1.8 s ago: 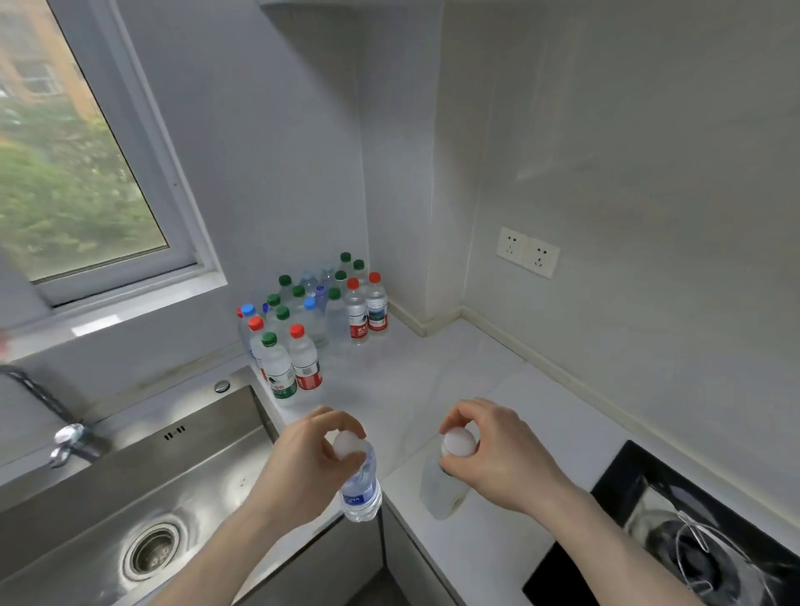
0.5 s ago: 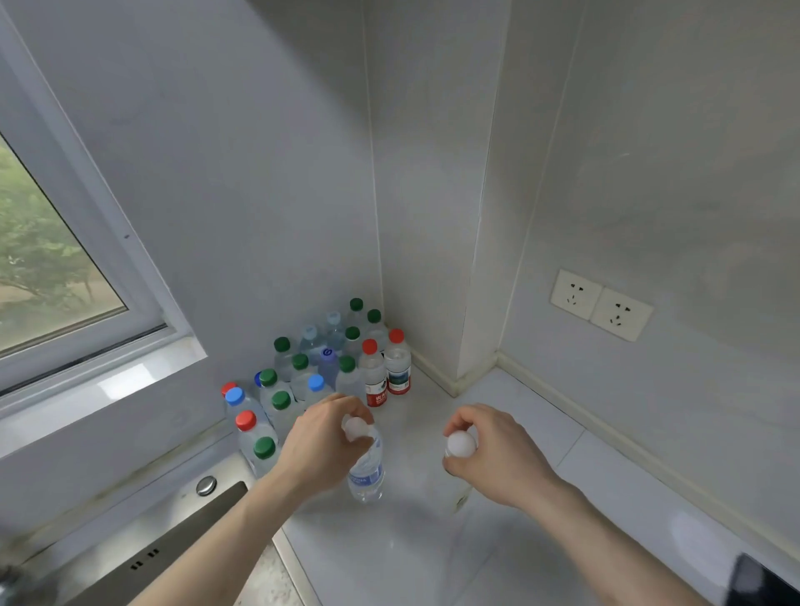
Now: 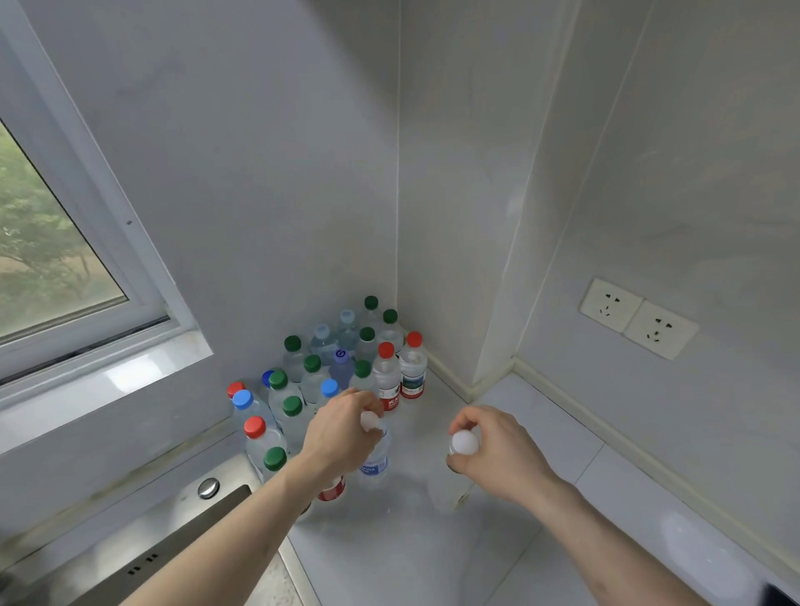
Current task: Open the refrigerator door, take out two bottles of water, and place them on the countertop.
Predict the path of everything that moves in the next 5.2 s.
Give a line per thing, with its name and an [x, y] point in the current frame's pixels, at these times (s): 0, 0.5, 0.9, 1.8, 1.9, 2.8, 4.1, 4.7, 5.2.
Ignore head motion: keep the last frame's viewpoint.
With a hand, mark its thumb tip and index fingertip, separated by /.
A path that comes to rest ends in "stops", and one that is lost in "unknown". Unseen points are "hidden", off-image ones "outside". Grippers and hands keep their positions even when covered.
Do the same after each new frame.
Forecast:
white-capped bottle with blue label: [374, 452] [353, 437] [352, 438] [347, 434] [346, 434] [370, 454] hidden hidden hidden
white-capped bottle with pale yellow-green label: [454, 476] [429, 444] [400, 430] [383, 428] [384, 427] [384, 427] hidden hidden hidden
left hand: [380, 422]/[381, 408] [359, 416]/[361, 401] [357, 409]/[358, 392] [351, 414]/[352, 398] [350, 414]/[351, 397] [504, 525]/[528, 518] unknown
right hand: [453, 456]/[455, 435] [422, 427]/[423, 411] [396, 412]/[394, 395] [394, 419]/[377, 386] [399, 422]/[380, 384] [604, 580]/[602, 516] unknown

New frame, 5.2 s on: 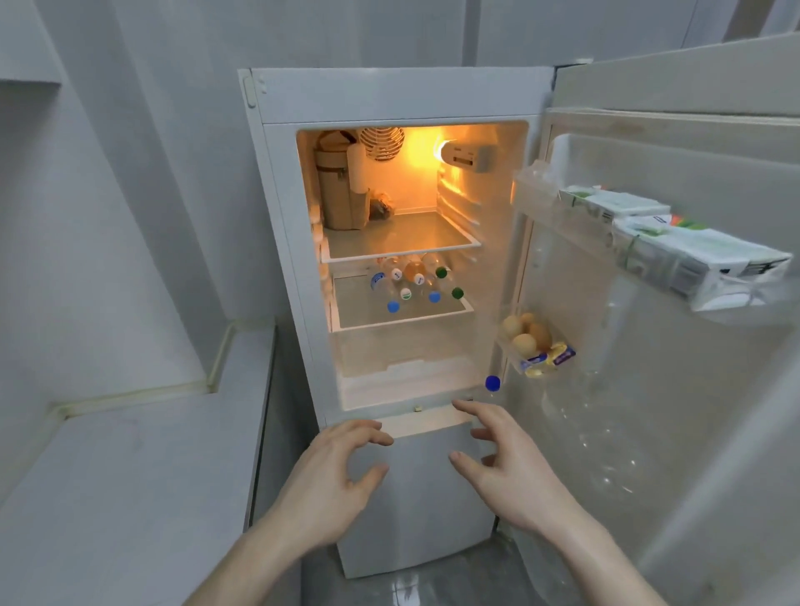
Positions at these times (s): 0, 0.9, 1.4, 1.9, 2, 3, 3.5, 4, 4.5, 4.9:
bottle with light blue cap and blue label: [385, 290] [385, 290] [384, 288] [369, 290] [367, 293] [370, 349] [334, 393] [276, 525] hidden hidden
small bottle with dark blue cap: [490, 396] [485, 398] [490, 409] [489, 412] [491, 412] [452, 381] [404, 402] [350, 485] outside hidden
left hand: [384, 465]/[392, 445] [403, 320]/[397, 298] [403, 315]/[398, 300] [393, 313]/[388, 298] [392, 312]/[387, 298] [372, 333]/[374, 327] [336, 388]/[337, 381] [273, 513]/[272, 494] unknown
right hand: [454, 451]/[454, 400] [467, 385]/[481, 357] [475, 394]/[486, 373] [488, 390]/[490, 380] [488, 389]/[491, 380] [444, 361]/[439, 349] [399, 382]/[389, 368] [350, 464]/[336, 453] outside unknown

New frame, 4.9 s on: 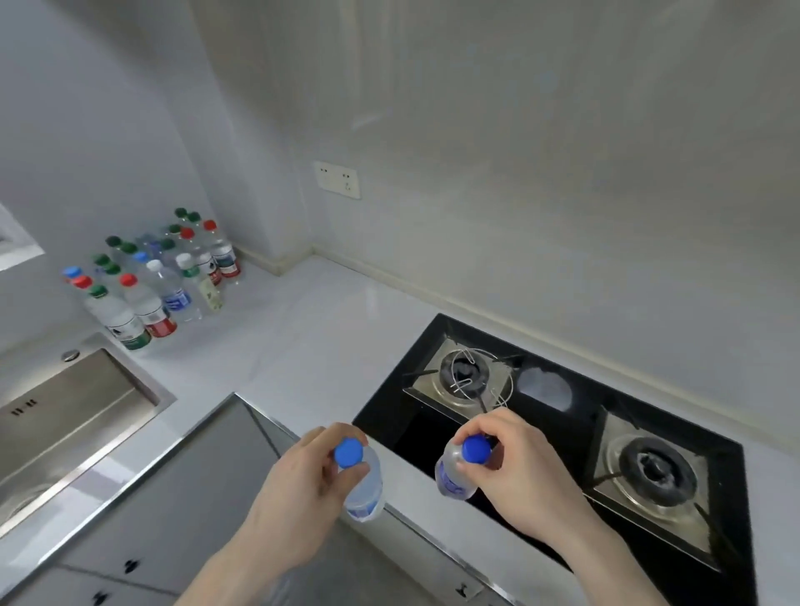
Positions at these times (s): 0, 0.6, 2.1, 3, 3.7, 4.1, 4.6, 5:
bottle with light blue cap and blue label: [359, 481] [155, 419] [193, 273] [201, 259] [197, 252] [194, 250] stops
small bottle with dark blue cap: [460, 469] [256, 401] [254, 264] [234, 251] [229, 253] [220, 257] [214, 252] [214, 252]
left hand: [356, 464]/[362, 452] [168, 400]/[170, 386] [195, 259]/[194, 252] [202, 243]/[201, 239] [193, 232]/[194, 226] [183, 237]/[188, 224] [174, 245]/[179, 231] [184, 268]/[192, 257]
right hand: [461, 462]/[458, 448] [260, 391]/[253, 377] [254, 262]/[248, 252] [238, 249]/[231, 241] [231, 246]/[226, 243] [228, 247]/[218, 246] [210, 252]/[205, 238] [228, 265]/[227, 248]

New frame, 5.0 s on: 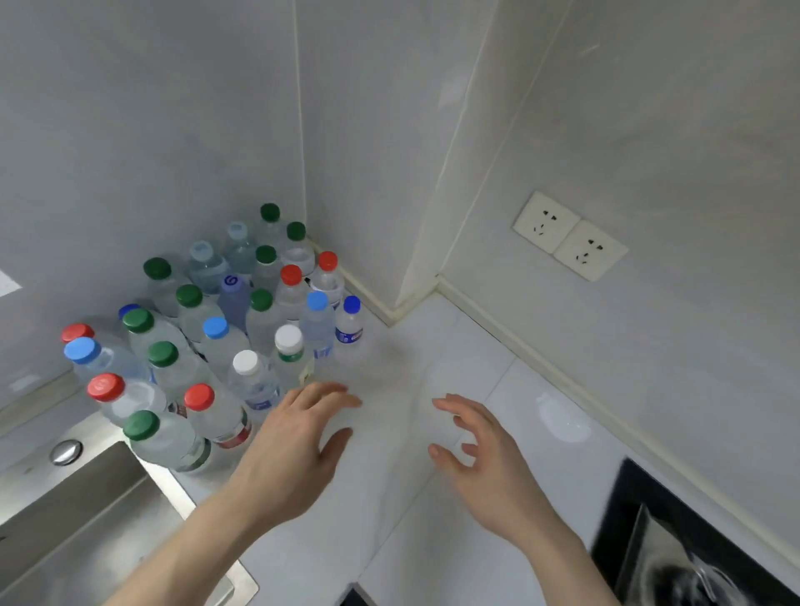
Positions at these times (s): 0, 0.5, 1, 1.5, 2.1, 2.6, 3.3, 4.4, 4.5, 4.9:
left hand: [344, 426]/[357, 399] [520, 530]/[546, 505] outside unknown
right hand: [433, 443]/[430, 400] outside/[647, 561] outside unknown

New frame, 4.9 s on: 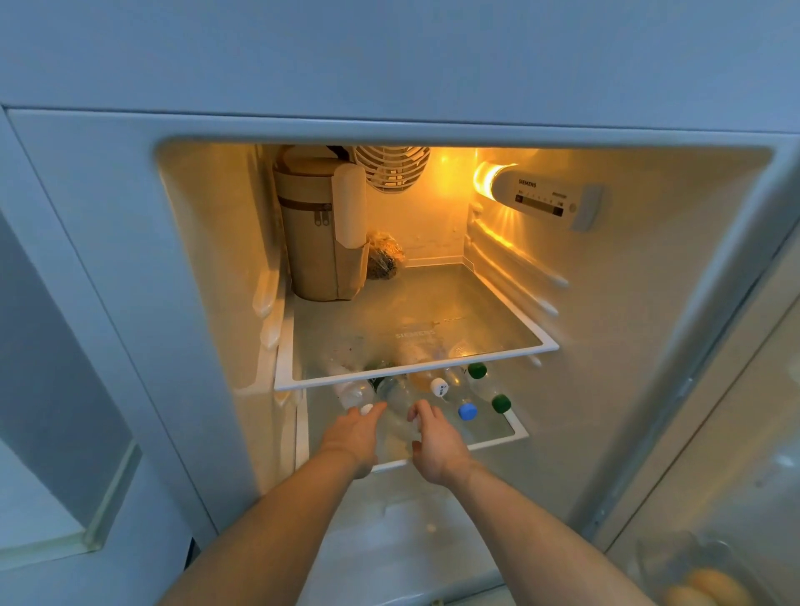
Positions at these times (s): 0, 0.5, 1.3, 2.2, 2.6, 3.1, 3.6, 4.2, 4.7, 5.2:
white-capped bottle with red-lettered label: [355, 392] [347, 398] [351, 453] outside hidden hidden hidden hidden hidden hidden
white-and-green-capped bottle with dark green label: [396, 396] [392, 401] [397, 438] outside hidden hidden hidden hidden hidden hidden
left hand: [372, 451]/[383, 397] [364, 462]/[371, 425] [362, 510]/[374, 488] outside unknown
right hand: [420, 447]/[411, 422] [410, 455]/[406, 434] [400, 467]/[404, 452] outside unknown

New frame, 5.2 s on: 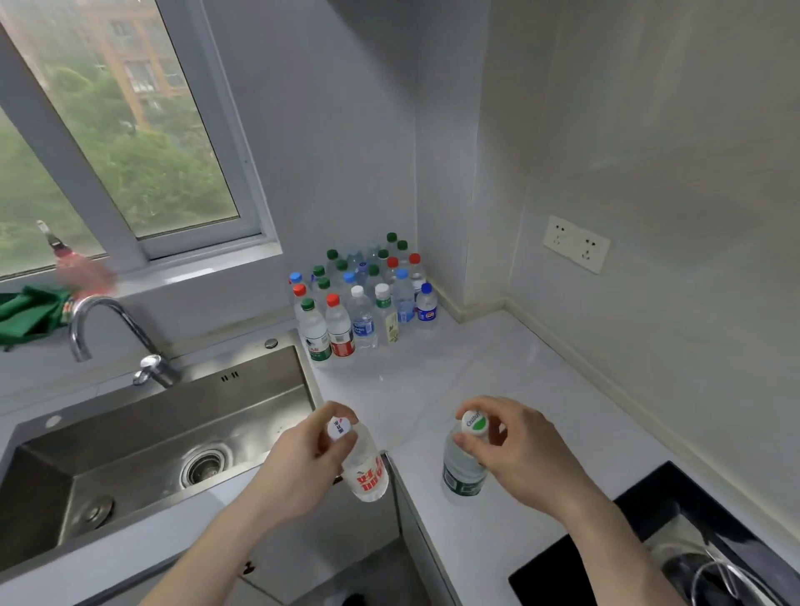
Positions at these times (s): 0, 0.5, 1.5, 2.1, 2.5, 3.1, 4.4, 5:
white-capped bottle with red-lettered label: [360, 465] [339, 394] [312, 340] [308, 332] [303, 328] [307, 330] hidden hidden
white-and-green-capped bottle with dark green label: [465, 459] [427, 398] [356, 337] [334, 327] [331, 328] [331, 326] hidden hidden
left hand: [350, 429]/[353, 425] [335, 375]/[338, 372] [312, 324]/[316, 321] [310, 320]/[316, 302] [299, 319]/[307, 305] [306, 329]/[312, 311] [478, 512]/[516, 508] unknown
right hand: [457, 432]/[463, 421] [421, 382]/[425, 374] [356, 328]/[358, 321] [334, 316]/[336, 312] [331, 315]/[336, 307] [338, 322]/[342, 303] outside unknown

